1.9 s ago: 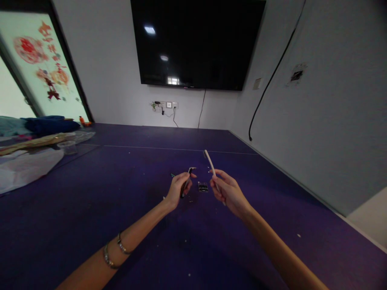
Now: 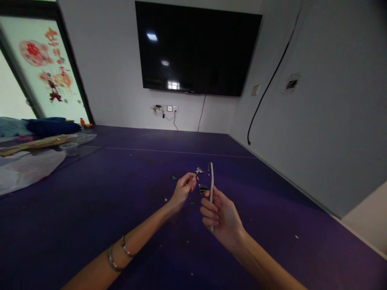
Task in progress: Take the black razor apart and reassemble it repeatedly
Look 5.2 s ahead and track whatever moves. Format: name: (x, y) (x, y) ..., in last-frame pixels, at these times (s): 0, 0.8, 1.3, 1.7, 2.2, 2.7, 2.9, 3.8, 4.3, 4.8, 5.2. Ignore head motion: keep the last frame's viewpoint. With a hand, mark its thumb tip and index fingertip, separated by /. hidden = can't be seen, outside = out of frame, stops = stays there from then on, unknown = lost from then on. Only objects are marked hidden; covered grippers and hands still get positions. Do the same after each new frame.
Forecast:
black razor handle: (194, 176) (196, 177) (196, 176) (192, 186) (196, 182) (197, 182) (198, 182) (202, 183) (196, 180) (194, 182) (194, 183)
white toothbrush: (212, 195) (206, 202) (203, 205) (222, 175) (217, 184) (219, 185) (219, 185) (218, 187) (224, 181) (207, 186) (202, 205)
left hand: (198, 178)/(198, 180) (198, 179)/(199, 181) (198, 179)/(199, 181) (196, 177)/(200, 181) (201, 182)/(198, 185) (201, 183)/(198, 185) (201, 183)/(201, 186) (203, 184)/(205, 189) (199, 182)/(198, 184) stops
right hand: (209, 191)/(207, 201) (206, 199)/(203, 209) (204, 202)/(200, 214) (220, 179)/(216, 183) (219, 184)/(220, 195) (220, 186)/(221, 195) (221, 185)/(220, 195) (219, 187)/(218, 196) (227, 183)/(225, 189) (208, 188)/(206, 193) (203, 201)/(198, 210)

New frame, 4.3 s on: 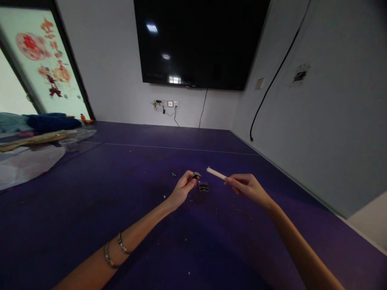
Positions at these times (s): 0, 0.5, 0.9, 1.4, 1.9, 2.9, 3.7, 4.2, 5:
white toothbrush: (224, 178) (206, 184) (200, 203) (200, 206) (204, 198) (209, 200) (216, 183) (220, 174) (220, 183)
right hand: (227, 180)/(225, 187) (207, 186)/(204, 191) (201, 199)/(196, 208) (201, 205)/(195, 217) (204, 202)/(199, 215) (208, 205)/(203, 219) (214, 187)/(207, 192) (224, 178)/(220, 182) (223, 183)/(222, 187)

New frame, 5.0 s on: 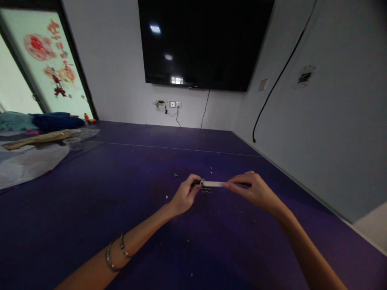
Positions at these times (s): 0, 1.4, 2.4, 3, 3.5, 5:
black razor handle: (197, 183) (196, 183) (183, 166) (185, 166) (189, 171) (193, 179)
white toothbrush: (223, 184) (221, 178) (217, 192) (197, 203) stops
left hand: (200, 185)/(201, 184) (203, 183)/(198, 188) (189, 164)/(186, 167) (191, 165)/(188, 168) (195, 170)/(192, 172) (199, 182)/(193, 182)
right hand: (226, 185)/(225, 189) (221, 179)/(221, 183) (213, 186)/(216, 195) (196, 195)/(201, 199) (209, 184)/(208, 186) (210, 181)/(204, 178)

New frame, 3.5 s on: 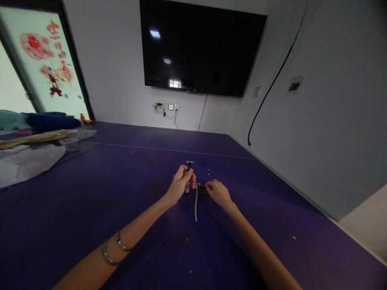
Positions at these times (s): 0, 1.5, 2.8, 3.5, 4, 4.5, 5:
black razor handle: (189, 172) (192, 180) (197, 181) (197, 182) (197, 182) (195, 179) (189, 180)
black razor cartridge: (203, 186) (205, 179) (198, 173) (198, 173) (198, 173) (195, 171) (188, 165)
left hand: (194, 171)/(192, 173) (197, 183)/(191, 183) (199, 183)/(201, 187) (199, 184)/(200, 188) (200, 183)/(201, 190) (199, 180)/(201, 185) (192, 174)/(193, 176)
right hand: (206, 185)/(206, 187) (208, 182)/(202, 179) (205, 175)/(200, 169) (205, 175)/(201, 172) (206, 175)/(208, 178) (205, 173)/(203, 170) (192, 184)/(194, 186)

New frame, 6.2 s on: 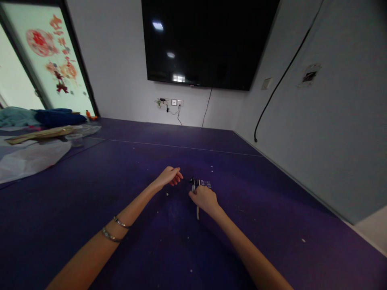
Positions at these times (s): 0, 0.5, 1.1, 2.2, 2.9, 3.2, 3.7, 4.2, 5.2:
razor cartridge with green strip: hidden hidden (175, 172) (199, 168) (203, 170) (208, 170) (208, 183) stops
left hand: (181, 168)/(183, 179) (179, 168)/(181, 177) (175, 174)/(174, 170) (197, 165)/(199, 166) (199, 168)/(203, 170) (192, 166)/(197, 168) (189, 168)/(192, 168) (189, 169)/(193, 169) (192, 173)/(194, 174)
right hand: (191, 191)/(195, 195) (190, 191)/(195, 194) (222, 171)/(223, 176) (215, 171)/(213, 167) (208, 174)/(204, 170) (211, 173)/(208, 171) (212, 184)/(208, 184) stops

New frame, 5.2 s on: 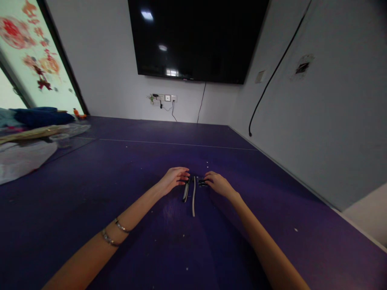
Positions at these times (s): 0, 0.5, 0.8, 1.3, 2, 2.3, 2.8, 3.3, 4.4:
left hand: (187, 170)/(189, 171) (188, 171)/(190, 171) (194, 180)/(196, 175) (200, 187)/(203, 176) (201, 186)/(203, 177) (201, 186)/(204, 178) (201, 187)/(203, 178) (201, 187)/(203, 178) (197, 173)/(196, 170)
right hand: (206, 181)/(203, 182) (208, 180)/(204, 180) (210, 179)/(206, 178) (208, 181)/(206, 181) (208, 181)/(205, 181) (207, 182)/(205, 181) (207, 180)/(205, 181) (207, 180)/(204, 181) (213, 176)/(209, 175)

